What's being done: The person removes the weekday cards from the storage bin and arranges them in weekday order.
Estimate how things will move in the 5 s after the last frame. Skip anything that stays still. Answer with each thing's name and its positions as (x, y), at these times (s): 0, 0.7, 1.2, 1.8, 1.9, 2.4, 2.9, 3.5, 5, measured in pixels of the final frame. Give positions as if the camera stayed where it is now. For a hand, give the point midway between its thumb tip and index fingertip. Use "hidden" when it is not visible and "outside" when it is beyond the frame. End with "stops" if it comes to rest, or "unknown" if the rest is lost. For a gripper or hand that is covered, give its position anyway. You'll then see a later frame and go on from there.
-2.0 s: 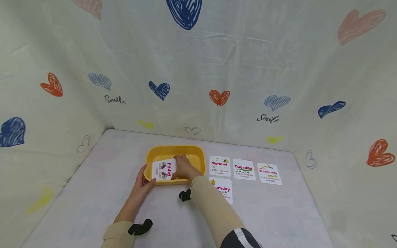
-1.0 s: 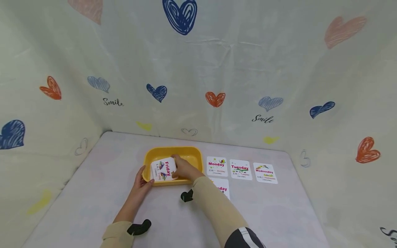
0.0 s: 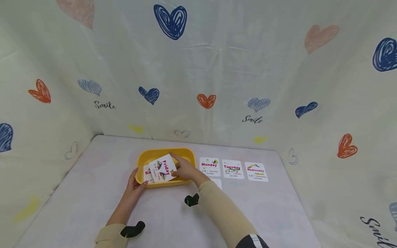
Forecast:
Friday flashcard: (163, 169) (174, 163) (183, 164) (194, 174) (195, 177) (203, 184) (211, 190) (220, 192) (237, 191)
right hand: (167, 164) (180, 159) (191, 160) (202, 171) (203, 173) (209, 178) (218, 186) (226, 189) (246, 187)

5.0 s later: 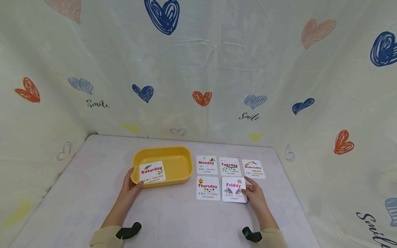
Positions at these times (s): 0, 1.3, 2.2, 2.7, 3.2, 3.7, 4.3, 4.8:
right hand: (243, 185) (243, 185) (240, 188) (240, 188) (240, 189) (241, 187) (220, 178) (191, 176)

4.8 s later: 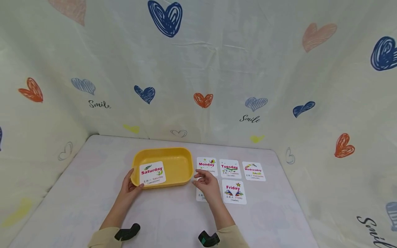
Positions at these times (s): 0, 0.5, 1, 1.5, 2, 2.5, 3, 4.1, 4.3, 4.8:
right hand: (192, 177) (173, 174) (160, 177) (158, 175) (155, 174) stops

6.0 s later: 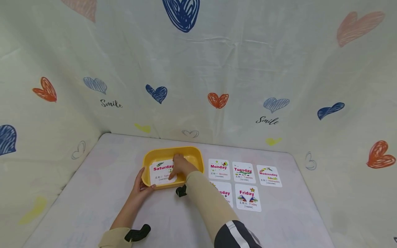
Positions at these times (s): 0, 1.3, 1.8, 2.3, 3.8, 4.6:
Saturday flashcard: (163, 172) (162, 172) (162, 173) (163, 172) (195, 166) (222, 187)
right hand: (167, 169) (163, 169) (164, 169) (167, 167) (201, 163) (229, 185)

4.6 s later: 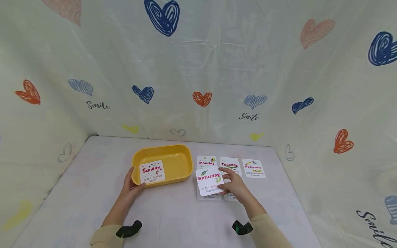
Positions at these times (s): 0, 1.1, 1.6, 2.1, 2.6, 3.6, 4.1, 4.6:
Saturday flashcard: (210, 180) (243, 187) (254, 187) (261, 190) stops
right hand: (216, 179) (250, 187) (262, 190) (269, 192) (269, 194) (267, 194) stops

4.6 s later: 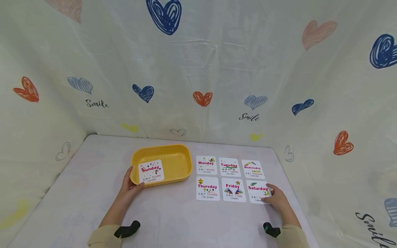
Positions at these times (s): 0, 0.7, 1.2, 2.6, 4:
right hand: (265, 194) (266, 195) (266, 194) (214, 180) (172, 174)

